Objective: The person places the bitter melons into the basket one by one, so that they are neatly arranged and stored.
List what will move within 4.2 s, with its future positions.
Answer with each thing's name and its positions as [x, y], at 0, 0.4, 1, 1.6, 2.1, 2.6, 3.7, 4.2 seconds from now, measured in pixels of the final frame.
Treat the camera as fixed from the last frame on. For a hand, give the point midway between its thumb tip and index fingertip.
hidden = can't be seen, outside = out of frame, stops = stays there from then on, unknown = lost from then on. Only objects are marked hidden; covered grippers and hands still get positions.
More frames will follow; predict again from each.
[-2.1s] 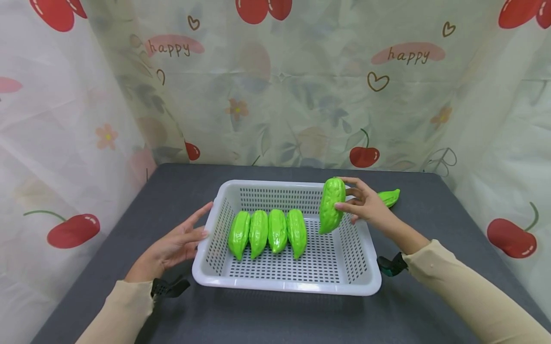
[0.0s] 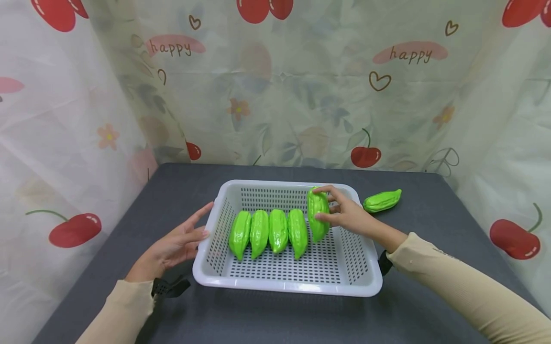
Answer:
green bitter melon: [319, 214] [317, 217] [318, 221] [319, 229] [318, 234] stops
right hand: [312, 203] [311, 206] [309, 212] [310, 221] [309, 224] stops

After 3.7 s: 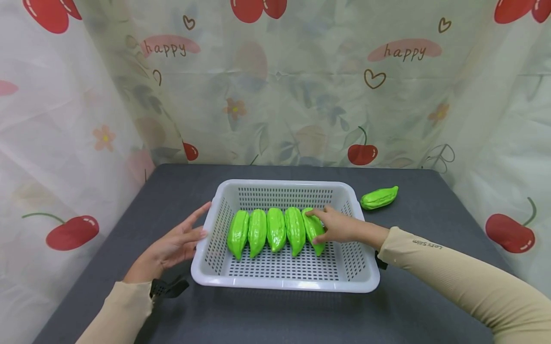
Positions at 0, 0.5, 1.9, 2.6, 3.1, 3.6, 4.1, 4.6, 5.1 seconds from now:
right hand: [308, 225] [308, 226] [308, 213] [308, 207] [334, 185] [374, 162] [382, 174] [385, 189] [376, 192]

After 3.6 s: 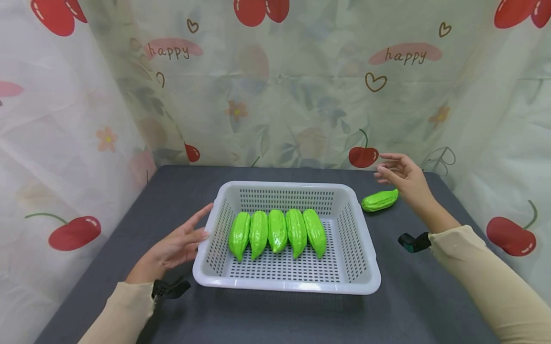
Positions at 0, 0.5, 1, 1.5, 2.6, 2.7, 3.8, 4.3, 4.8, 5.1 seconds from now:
green bitter melon: [380, 201] [380, 201] [378, 200] [375, 200] [379, 198] [379, 198] [381, 196] [381, 187] [386, 181] [389, 175]
right hand: [375, 164] [383, 177] [386, 191] [376, 194] [378, 200] [379, 199] [387, 189] [389, 179] [396, 169] [400, 163]

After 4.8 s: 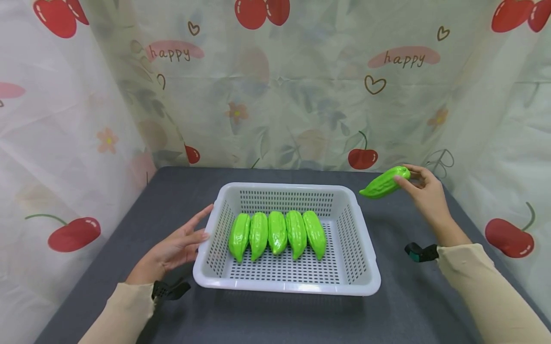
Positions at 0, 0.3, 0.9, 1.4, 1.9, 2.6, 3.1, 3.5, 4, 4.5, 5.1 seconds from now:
green bitter melon: [385, 183] [388, 177] [379, 179] [363, 191] [349, 204] [342, 219] [341, 226] [340, 230] stops
right hand: [395, 171] [399, 165] [390, 166] [373, 176] [354, 187] [341, 201] [338, 207] [337, 210] [335, 213] stops

